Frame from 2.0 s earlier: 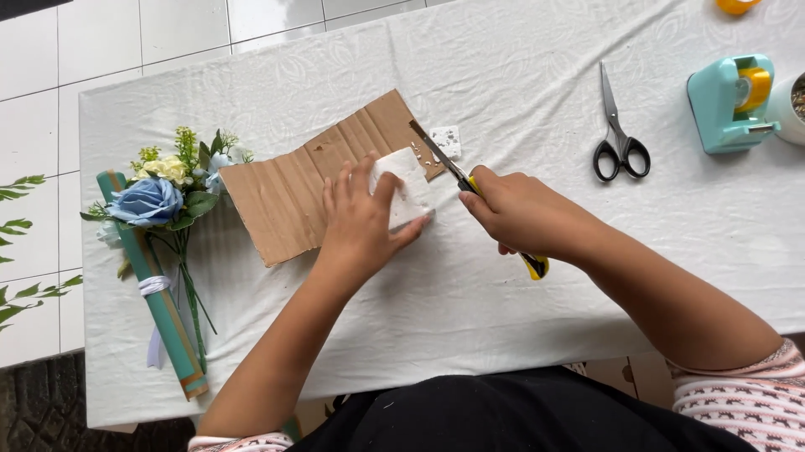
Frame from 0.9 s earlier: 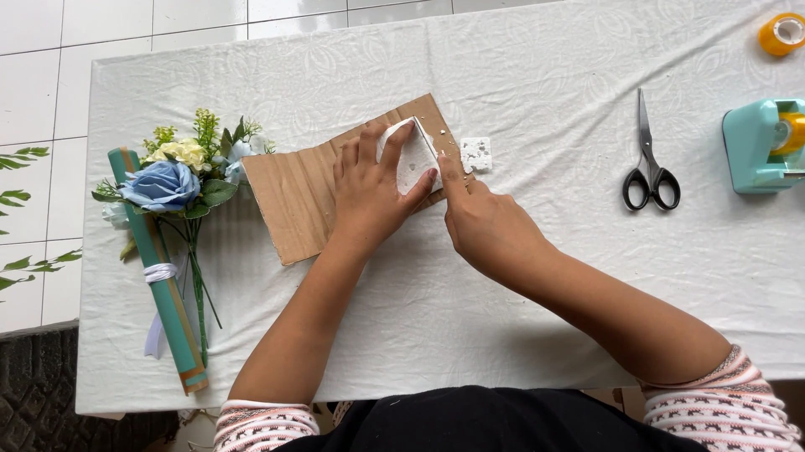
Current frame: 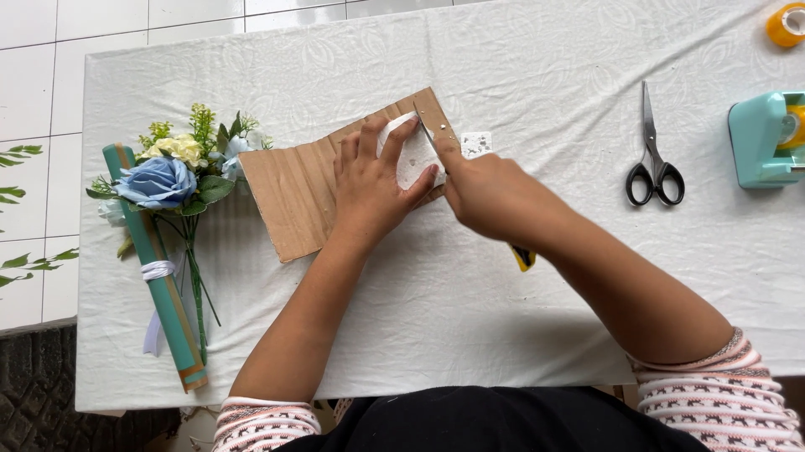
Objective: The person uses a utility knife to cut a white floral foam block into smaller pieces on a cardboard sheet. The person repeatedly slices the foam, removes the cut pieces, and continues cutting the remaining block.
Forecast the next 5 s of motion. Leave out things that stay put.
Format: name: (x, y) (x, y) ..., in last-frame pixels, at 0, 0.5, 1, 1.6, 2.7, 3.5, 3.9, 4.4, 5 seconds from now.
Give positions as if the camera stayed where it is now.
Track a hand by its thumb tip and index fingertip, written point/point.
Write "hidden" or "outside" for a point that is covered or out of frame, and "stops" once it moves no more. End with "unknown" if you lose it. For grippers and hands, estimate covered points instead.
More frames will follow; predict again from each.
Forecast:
yellow and black utility knife: (470, 188) (479, 194) (467, 188) (460, 189) (473, 195) (472, 205) (469, 203) (476, 193) (457, 175)
right hand: (450, 185)/(442, 159) (464, 189)/(450, 152) (463, 183)/(446, 134) (451, 188)/(438, 145) (458, 193)/(448, 169) (463, 208)/(448, 176) (464, 207)/(448, 168) (474, 191)/(462, 148) (449, 172)/(439, 132)

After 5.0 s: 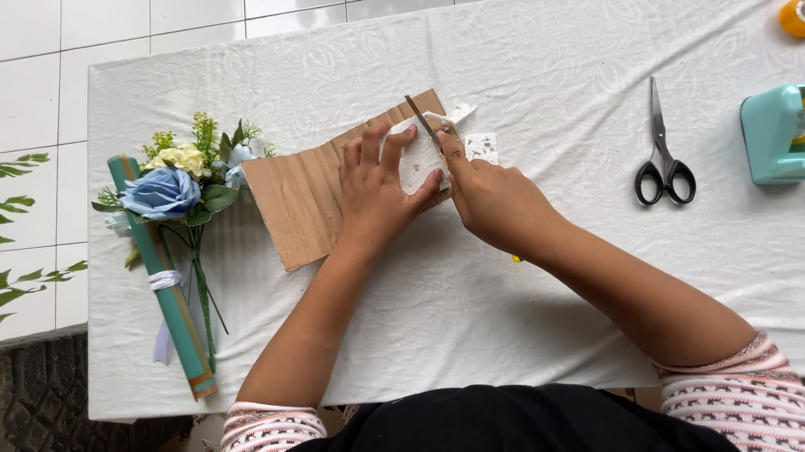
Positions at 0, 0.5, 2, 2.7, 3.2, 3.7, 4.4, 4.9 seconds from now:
yellow and black utility knife: (463, 180) (469, 197) (481, 194) (493, 197) (481, 204) (489, 211) (475, 205) (478, 214)
right hand: (455, 176)/(443, 136) (463, 198)/(447, 153) (464, 195)/(450, 165) (494, 195)/(478, 151) (476, 211)/(457, 168) (488, 217)/(466, 175) (474, 220)/(458, 174) (483, 228)/(468, 171)

